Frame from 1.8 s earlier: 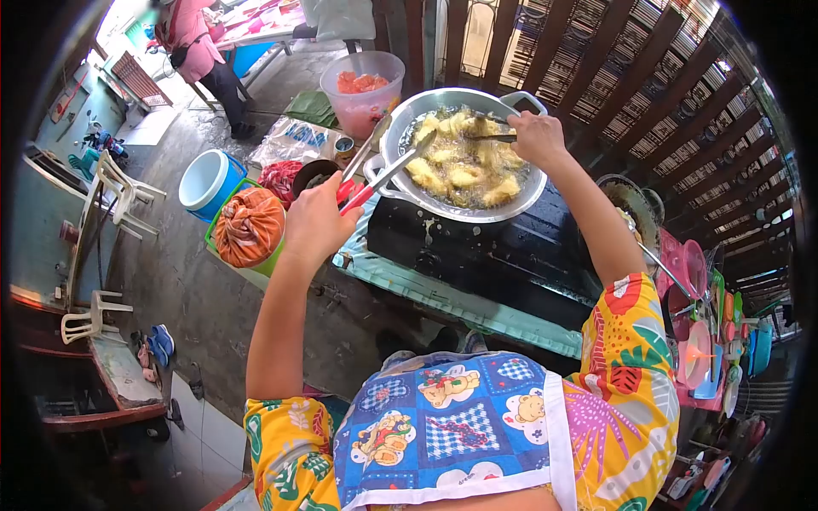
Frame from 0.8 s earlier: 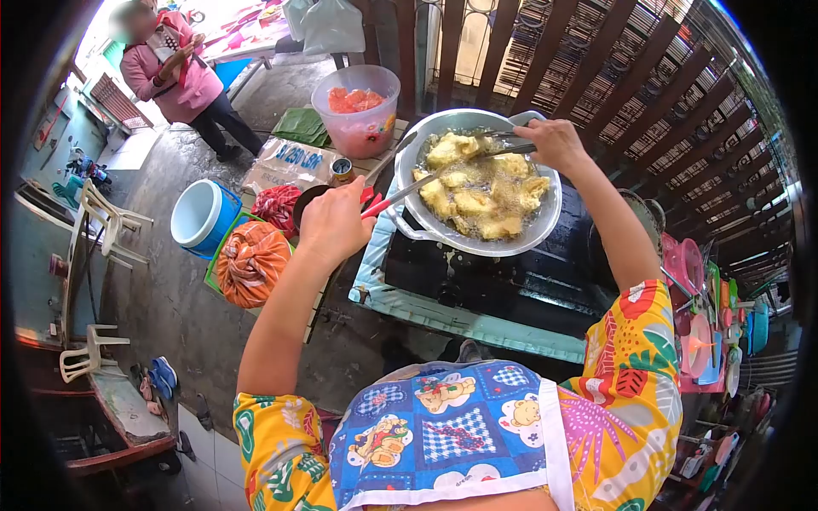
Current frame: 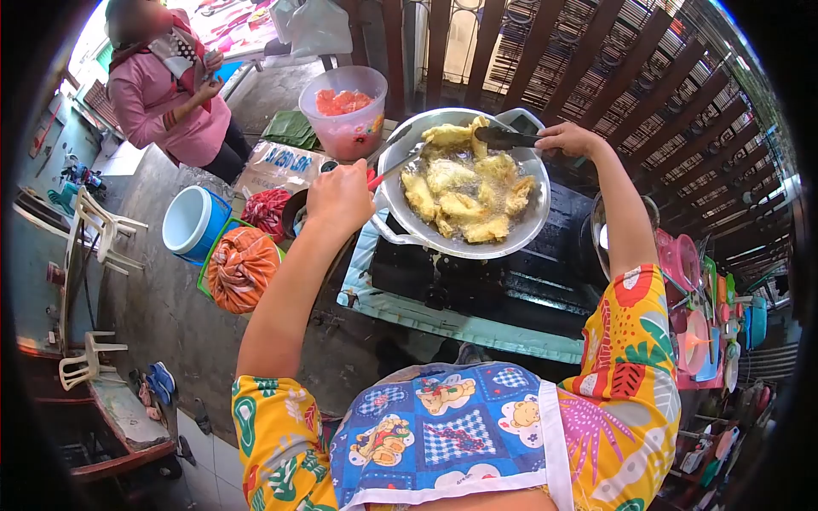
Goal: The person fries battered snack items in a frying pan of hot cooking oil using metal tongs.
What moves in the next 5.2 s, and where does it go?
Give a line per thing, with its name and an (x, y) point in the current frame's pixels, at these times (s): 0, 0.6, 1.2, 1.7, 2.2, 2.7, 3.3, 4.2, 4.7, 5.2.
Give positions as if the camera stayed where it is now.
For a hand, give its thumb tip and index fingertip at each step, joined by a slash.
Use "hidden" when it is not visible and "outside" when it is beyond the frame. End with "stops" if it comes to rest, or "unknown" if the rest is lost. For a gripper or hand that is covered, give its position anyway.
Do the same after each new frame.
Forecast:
red-handled metal tongs: (381, 164) (415, 156) (417, 156) (404, 161) (368, 169) (359, 164) (355, 164) (366, 153) (370, 156) (377, 157)
black-handled metal tongs: (514, 138) (523, 148) (531, 150) (536, 148) (481, 178) (507, 166) (467, 199) (462, 181) (483, 181) (467, 182)
left hand: (366, 195)/(360, 173) (395, 180)/(391, 171) (400, 180)/(392, 173) (384, 190)/(372, 172) (349, 204)/(334, 185) (342, 200)/(327, 177) (337, 195)/(323, 171) (347, 187)/(333, 149) (351, 189)/(341, 148) (353, 191)/(342, 159)
right hand: (538, 146)/(537, 140) (544, 156)/(543, 156) (551, 161)/(552, 159) (551, 164)/(553, 148) (504, 192)/(500, 173) (518, 189)/(526, 166) (490, 221)/(506, 201) (476, 197)/(486, 183) (492, 201)/(500, 190) (480, 202)/(494, 191)

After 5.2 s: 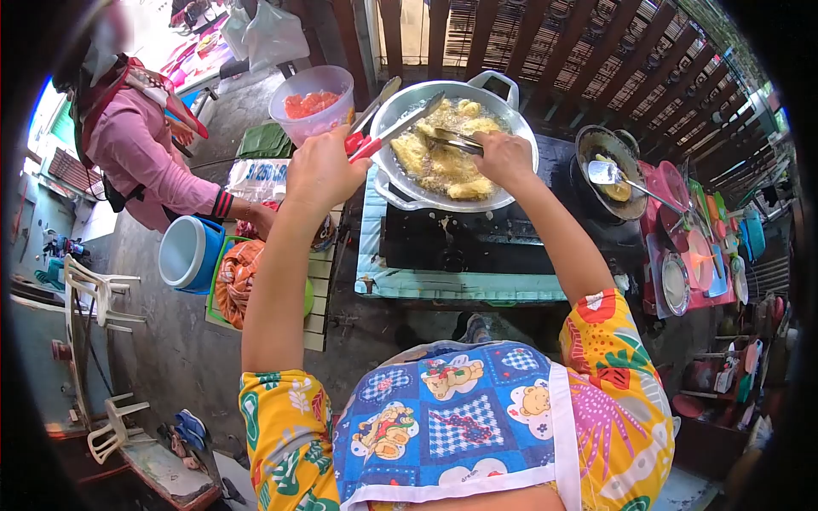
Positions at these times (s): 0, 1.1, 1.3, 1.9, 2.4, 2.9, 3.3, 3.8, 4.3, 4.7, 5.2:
red-handled metal tongs: (378, 128) (373, 133) (367, 135) (375, 123) (427, 131) (496, 159) (476, 170) (449, 172) (503, 113) (545, 94) (626, 104)
black-handled metal tongs: (460, 142) (469, 124) (470, 123) (518, 110) (549, 162) (534, 162) (510, 163) (507, 152) (507, 166) (549, 178) (610, 214)
left hand: (363, 163)/(344, 137) (358, 165)/(342, 139) (356, 169)/(338, 140) (364, 164)/(345, 136) (455, 188)/(429, 174) (530, 223)/(507, 210) (514, 234)/(487, 219) (482, 235)/(461, 225) (527, 181)/(496, 160) (550, 172)/(521, 132) (615, 186)/(605, 142)
right hand: (477, 158)/(486, 145) (485, 134)/(486, 121) (484, 138)/(487, 123) (524, 142)/(538, 123) (559, 177)/(564, 161) (548, 186)/(553, 165) (524, 180)/(525, 162) (521, 178)/(525, 156) (510, 205)/(519, 185) (535, 219)/(533, 187) (666, 205)/(667, 190)

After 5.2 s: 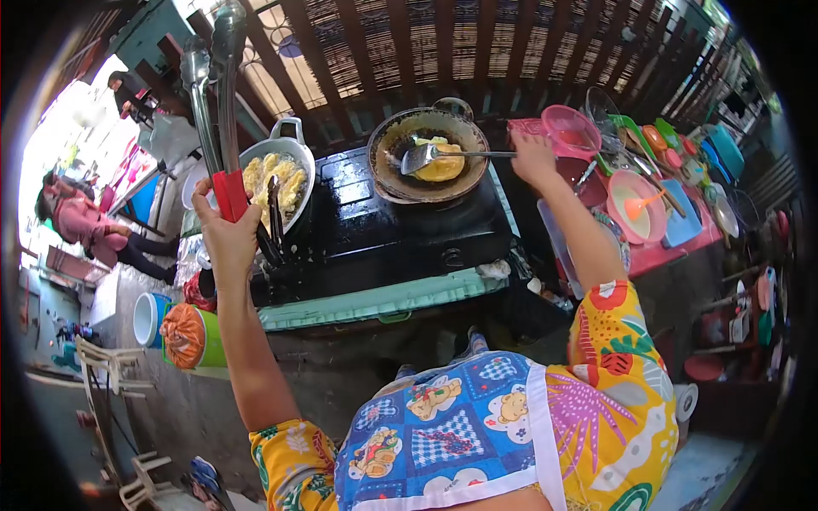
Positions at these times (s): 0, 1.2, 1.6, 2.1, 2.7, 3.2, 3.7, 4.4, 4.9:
red-handled metal tongs: (220, 134) (228, 222) (230, 233) (241, 232) (362, 178) (715, 274) (715, 220) (647, 157) (647, 157)
black-handled metal tongs: (272, 227) (301, 322) (301, 332) (307, 337) (434, 304) (690, 325) (734, 324) (737, 259) (738, 227)
long metal spatula: (463, 155) (465, 181) (488, 154) (464, 176) (472, 181) stops
wire skimmer with wooden handle: hidden hidden hidden hidden hidden (625, 146) (625, 146) (625, 146) (641, 153)
flat fan-shaped banana fritter: (438, 162) (417, 150) (425, 131) (426, 160) stops
left hand: (253, 204)/(216, 180) (282, 308)/(230, 275) (281, 316)/(229, 281) (288, 318)/(238, 284) (422, 286)/(375, 241) (701, 324)/(700, 293) (720, 256)/(704, 238) (667, 175)/(653, 170) (676, 203)/(666, 189)
right hand: (514, 155)/(510, 137) (506, 194)/(504, 192) (536, 184)/(532, 178) (518, 202)/(515, 196) (476, 283)/(467, 257) (683, 344)/(685, 310) (733, 330)/(723, 335) (738, 266)/(734, 265) (737, 241)/(736, 245)

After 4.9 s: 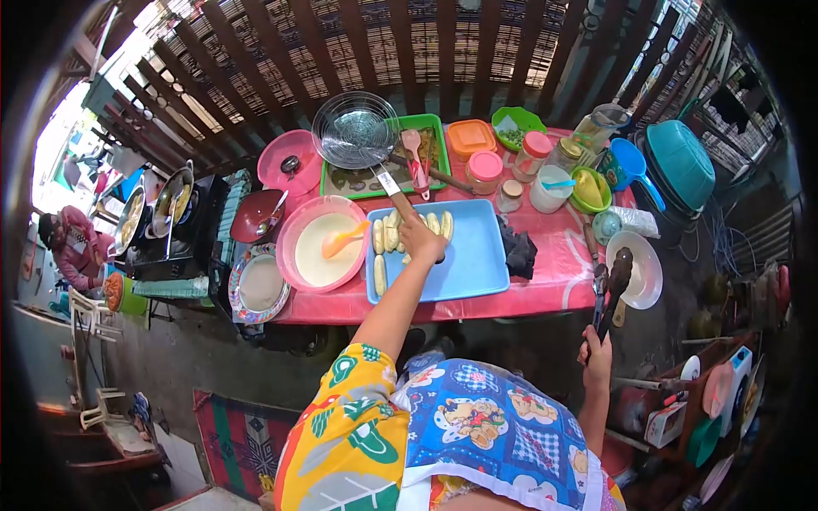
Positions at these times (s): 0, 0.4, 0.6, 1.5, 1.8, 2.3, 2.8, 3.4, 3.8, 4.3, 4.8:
black-handled metal tongs: (608, 296) (622, 303) (640, 317) (750, 415) (759, 399) (765, 395) (767, 378) (765, 369) (761, 370) (771, 364) (758, 381)
wire skimmer with wooden handle: (377, 164) (378, 165) (378, 164) (648, 98) (710, 99) (773, 170) hidden hidden hidden hidden hidden
left hand: (439, 236)/(411, 214) (425, 233)/(400, 215) (426, 213)/(431, 217) (635, 201)/(612, 185) (735, 215)/(718, 188) (767, 218)/(766, 208) (783, 260)/(784, 255) (783, 268)/(785, 271) (784, 294)/(785, 299) (787, 302)/(787, 306) (787, 304)/(788, 311)
right hand: (592, 327)/(589, 332) (604, 333)/(606, 324) (626, 344)/(621, 338) (745, 421)/(741, 427) (757, 404)/(755, 415) (763, 397)/(761, 408) (765, 379)/(766, 391) (764, 361)/(764, 373) (761, 367)/(761, 379) (771, 357)/(771, 370) (758, 376)/(759, 388)

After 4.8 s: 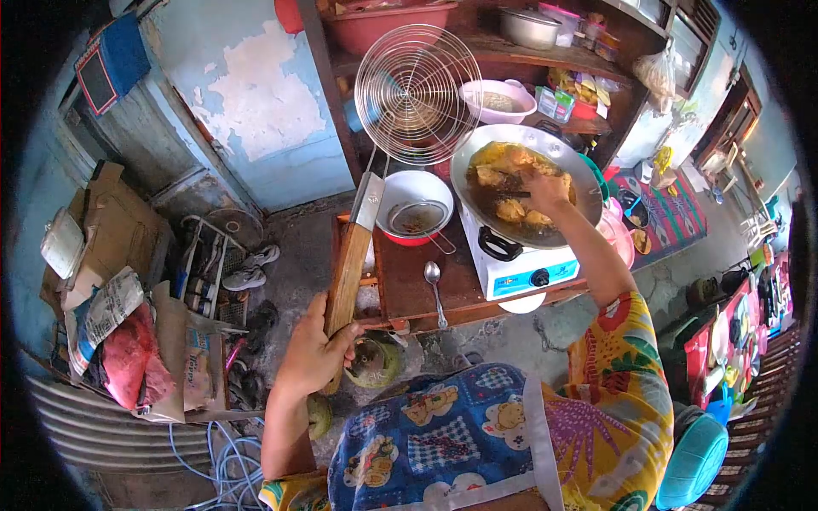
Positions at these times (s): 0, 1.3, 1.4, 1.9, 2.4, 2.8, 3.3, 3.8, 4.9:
black-handled metal tongs: (515, 193) (547, 164) (544, 170) (553, 176) (560, 184) (567, 204) (579, 199) (569, 215) hidden
wire skimmer with wooden handle: (378, 169) (439, 151) (446, 151) (465, 165) (462, 164) (460, 164) (457, 166) (454, 156) (434, 172)
golden-brown battered piece: hidden (533, 154) (531, 157) (537, 159) (538, 173) (538, 173) (538, 173) (538, 173) hidden
left hand: (356, 327)/(344, 298) (420, 283)/(403, 262) (426, 280)/(408, 259) (438, 273)/(423, 255) (435, 271)/(421, 253) (433, 272)/(418, 248) (431, 274)/(415, 247) (425, 274)/(411, 250) (404, 308)/(386, 273)
right hand: (525, 203)/(526, 177) (561, 181)/(565, 165) (560, 187)/(562, 165) (573, 192)/(563, 172) (583, 200)/(575, 178) (579, 220)/(579, 195) (589, 215)/(589, 188) (580, 234)/(579, 211) (545, 202)/(548, 201)

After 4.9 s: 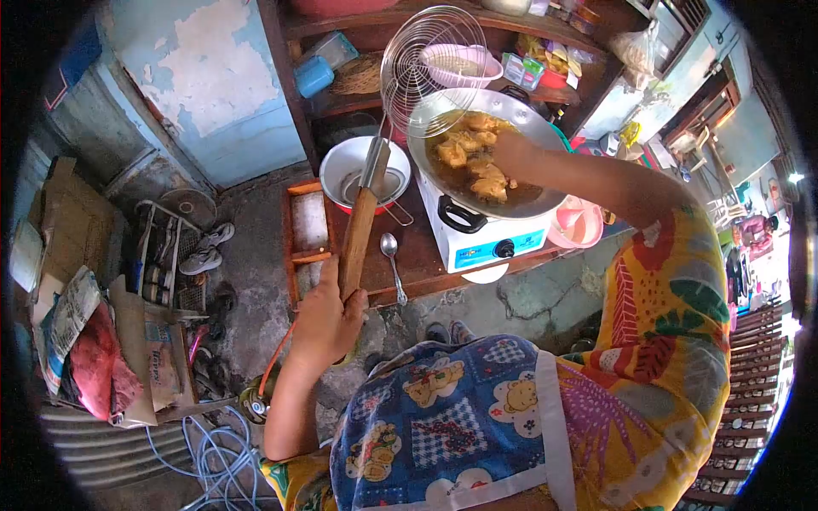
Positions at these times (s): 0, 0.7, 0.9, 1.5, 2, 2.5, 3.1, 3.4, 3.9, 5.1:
black-handled metal tongs: hidden (546, 186) (545, 187) (567, 192) (572, 171) (548, 164) (549, 165) (549, 161) (528, 159) (510, 193)
wire skimmer with wooden handle: (386, 134) (448, 160) (447, 161) (456, 164) (426, 135) (435, 129) (451, 136) (458, 139) (433, 133) (437, 127)
left hand: (354, 292)/(332, 252) (391, 296)/(375, 257) (391, 300)/(373, 260) (398, 305)/(379, 265) (387, 290)/(359, 255) (393, 287)/(370, 251) (401, 280)/(381, 243) (406, 281)/(387, 241) (394, 280)/(372, 242) (400, 233)/(384, 204)
right hand: (513, 169)/(516, 167) (567, 207)/(563, 181) (566, 208)/(562, 185) (582, 192)/(567, 180) (594, 192)/(586, 162) (564, 183)/(559, 157) (569, 182)/(562, 156) (572, 166)/(558, 148) (545, 166)/(547, 166) (525, 207)/(538, 172)

